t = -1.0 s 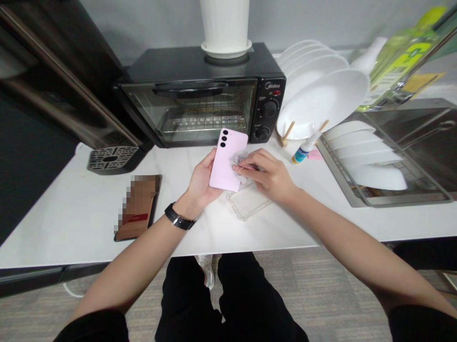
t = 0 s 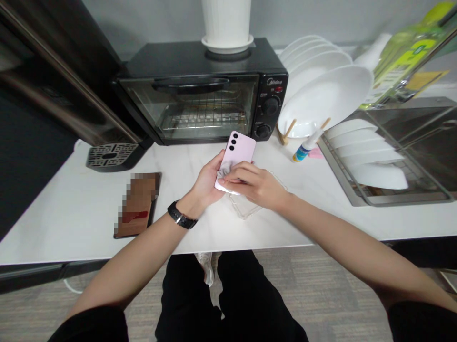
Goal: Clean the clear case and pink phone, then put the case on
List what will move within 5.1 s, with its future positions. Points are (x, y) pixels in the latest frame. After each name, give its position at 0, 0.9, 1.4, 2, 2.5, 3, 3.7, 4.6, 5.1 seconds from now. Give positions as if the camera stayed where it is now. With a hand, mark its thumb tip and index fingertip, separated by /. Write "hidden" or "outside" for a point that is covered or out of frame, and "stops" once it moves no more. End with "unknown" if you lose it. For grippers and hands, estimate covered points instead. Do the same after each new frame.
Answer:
pink smartphone: (235, 161) (241, 174) (234, 160) (234, 164) (241, 172) (236, 159) (242, 173) (234, 161) (240, 179)
small white cleaning wipe: (224, 174) (255, 137) (223, 174) (254, 142) (255, 137) (224, 171) (257, 138) (247, 157) (246, 155)
left hand: (227, 151)/(247, 150) (237, 157)/(258, 162) (225, 150)/(243, 149) (226, 151)/(247, 150) (235, 156)/(255, 158) (225, 149)/(245, 146) (235, 156)/(257, 160) (223, 150)/(242, 147) (237, 156)/(254, 167)
right hand: (230, 185)/(220, 185) (260, 149)/(246, 144) (232, 187)/(217, 189) (260, 151)/(245, 151) (257, 148)/(244, 145) (231, 188)/(216, 188) (262, 148)/(246, 147) (252, 164)/(238, 166) (252, 168)/(238, 164)

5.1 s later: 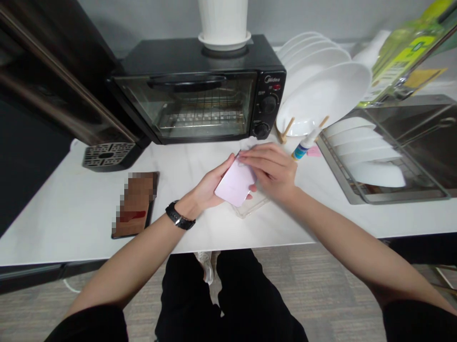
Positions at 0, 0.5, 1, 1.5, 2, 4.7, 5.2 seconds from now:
pink smartphone: (238, 179) (226, 160) (226, 162) (234, 171) (234, 168) hidden hidden
small white cleaning wipe: (243, 154) (244, 151) (246, 152) (252, 147) (223, 181) (249, 153) (232, 171)
left hand: (235, 155)/(252, 165) (223, 147)/(237, 150) (225, 149)/(237, 157) (238, 157)/(247, 152) (240, 163)/(246, 151) unknown
right hand: (249, 167)/(235, 163) (255, 157)/(246, 154) (254, 155)/(250, 143) (255, 147)/(251, 145) (229, 190)/(220, 190) (252, 155)/(245, 150) (239, 180)/(229, 177)

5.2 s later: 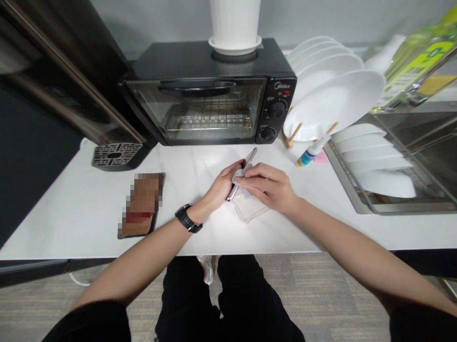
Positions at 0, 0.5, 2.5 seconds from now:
small white cleaning wipe: (239, 177) (254, 164) (233, 186)
right hand: (245, 186)/(235, 183) (256, 168)/(248, 163) (240, 194)/(230, 193)

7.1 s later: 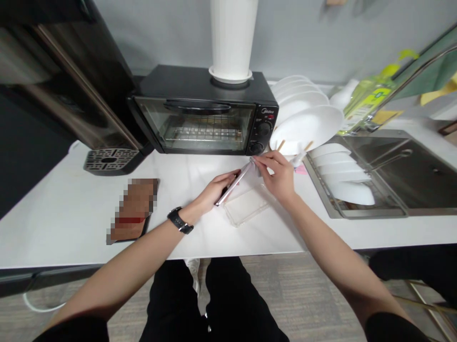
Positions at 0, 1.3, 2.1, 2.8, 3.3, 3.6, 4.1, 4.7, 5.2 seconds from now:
pink smartphone: hidden (255, 185) (233, 172) (238, 173) (237, 176) (238, 173) (237, 176) (239, 173) (238, 177)
small white cleaning wipe: (253, 163) (263, 187) (251, 169) (241, 183) (251, 171) (241, 183) (248, 172) (240, 183) (252, 171)
right hand: (258, 165)/(250, 161) (260, 181)/(254, 174) (256, 173)/(251, 167) (245, 192)/(241, 188) (255, 177)/(249, 169) (243, 193)/(241, 188) (255, 177)/(247, 169) (246, 192)/(242, 188) (258, 173)/(254, 166)

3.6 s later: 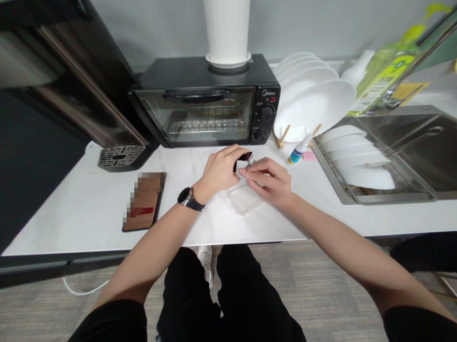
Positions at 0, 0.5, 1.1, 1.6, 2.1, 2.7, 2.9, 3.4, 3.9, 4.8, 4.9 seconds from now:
small white cleaning wipe: (242, 168) (250, 158) (242, 168) (253, 156) (242, 167) (252, 156) (250, 157) (241, 169) (253, 156) stops
right hand: (246, 179)/(242, 172) (258, 163)/(249, 155) (248, 178)/(243, 172) (261, 159)/(254, 150) (250, 175)/(243, 170) (260, 160)/(252, 151) (257, 162)/(250, 153) (247, 178)/(240, 174) (260, 158)/(253, 149) (258, 162)/(250, 155) (258, 161)/(250, 154)

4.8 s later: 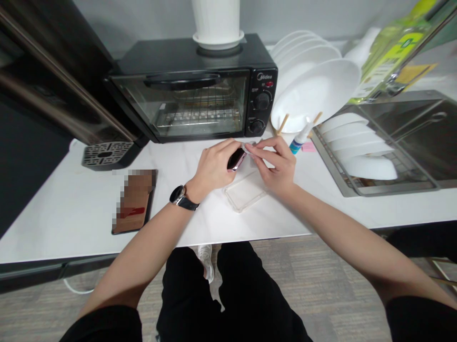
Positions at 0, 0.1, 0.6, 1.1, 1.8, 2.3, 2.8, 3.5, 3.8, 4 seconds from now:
small white cleaning wipe: (247, 149) (247, 149) (236, 163) (247, 148) (237, 161) (247, 149) (237, 164) (243, 154) (237, 166) (244, 154)
right hand: (255, 155)/(245, 147) (254, 154)/(245, 147) (241, 174)/(237, 167) (254, 153)/(245, 145) (244, 170)/(238, 165) (255, 156)/(247, 148) (241, 174)/(237, 170) (250, 163)/(243, 158) (240, 177)/(235, 175) (249, 165)/(243, 159)

